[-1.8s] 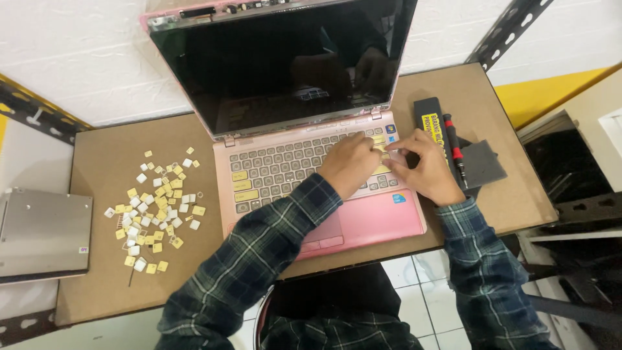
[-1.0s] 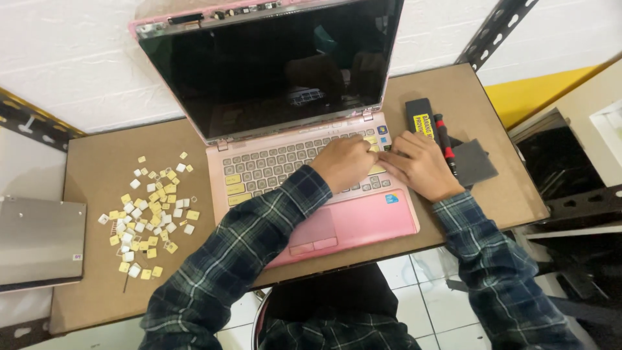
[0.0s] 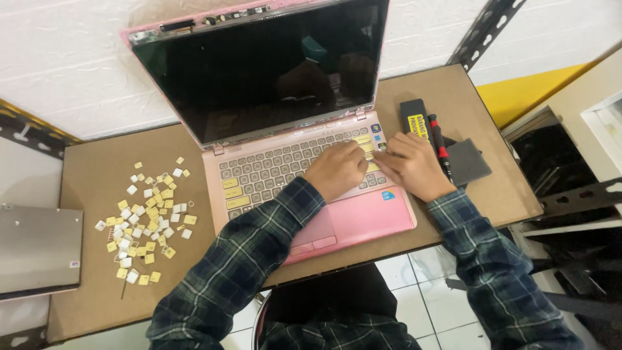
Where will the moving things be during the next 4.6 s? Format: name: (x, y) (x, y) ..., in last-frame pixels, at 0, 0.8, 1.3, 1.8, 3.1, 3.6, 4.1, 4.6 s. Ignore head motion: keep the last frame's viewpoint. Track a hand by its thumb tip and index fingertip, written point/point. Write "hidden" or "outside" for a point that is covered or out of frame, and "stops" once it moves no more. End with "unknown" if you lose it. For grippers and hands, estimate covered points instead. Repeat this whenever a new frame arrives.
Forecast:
long yellow keycap with white underside: (369, 156) (347, 139) (332, 137) (332, 138) (279, 120) (297, 174) (326, 197) (351, 216)
left hand: (363, 160)/(356, 165) (340, 144)/(341, 139) (326, 144)/(329, 139) (324, 146)/(327, 140) (273, 126)/(274, 122) (287, 179)/(291, 173) (295, 242)/(298, 235) (112, 236)/(107, 220)
right hand: (372, 160)/(377, 159) (375, 167)/(374, 162) (370, 171)/(362, 161) (366, 174)/(361, 163) (357, 166)/(354, 155) (358, 180)/(355, 163) (301, 240)/(291, 222) (354, 209)/(348, 205)

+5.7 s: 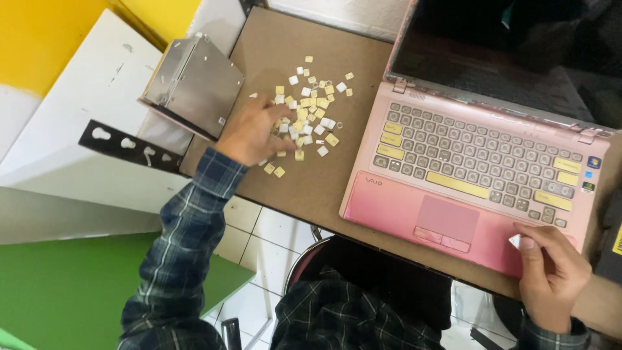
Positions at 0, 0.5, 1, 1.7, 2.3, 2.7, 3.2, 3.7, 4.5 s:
long yellow keycap with white underside: (516, 240) (516, 241) (514, 241) (516, 241) (520, 243) (531, 244) (529, 239) (534, 236) (535, 236)
left hand: (294, 152)/(291, 120) (268, 140)/(268, 133) (273, 172)/(269, 174) (374, 227)/(372, 184) (470, 188)/(473, 183) (559, 181)/(570, 178) (555, 181)/(569, 181) (561, 181)/(562, 185) (567, 156)/(576, 153)
right hand: (528, 236)/(517, 230) (527, 236)/(516, 229) (527, 236)/(516, 230) (527, 235)/(516, 229) (528, 237)/(516, 228) (538, 241)/(526, 231) (538, 239)/(521, 230) (543, 237)/(527, 228) (541, 235)/(527, 227)

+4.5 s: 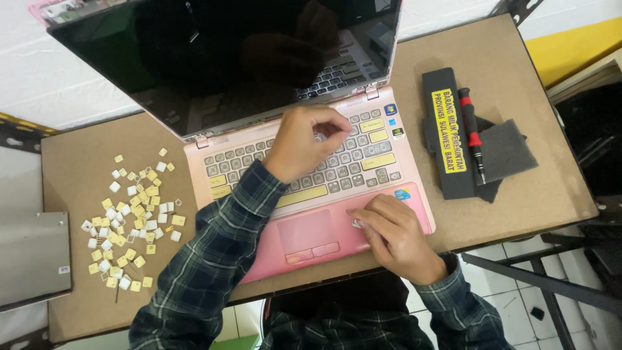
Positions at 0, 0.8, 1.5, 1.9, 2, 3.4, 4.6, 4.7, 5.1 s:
left hand: (347, 135)/(351, 129) (372, 147)/(389, 131) (368, 150)/(387, 120) (372, 149)/(393, 116) (374, 149)/(395, 119) (382, 148)/(374, 147) (378, 149)/(367, 152) (377, 150)/(367, 153) (375, 153)/(369, 152)

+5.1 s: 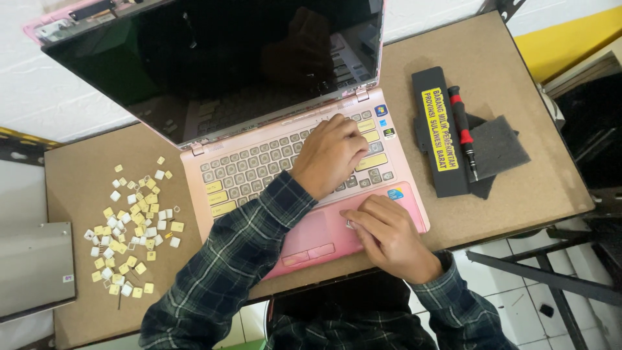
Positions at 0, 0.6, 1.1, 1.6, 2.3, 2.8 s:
left hand: (366, 153)/(361, 153) (355, 141)/(356, 140) (361, 153)/(359, 150) (364, 150)/(357, 151) (361, 155)/(355, 154) (359, 154)/(354, 154)

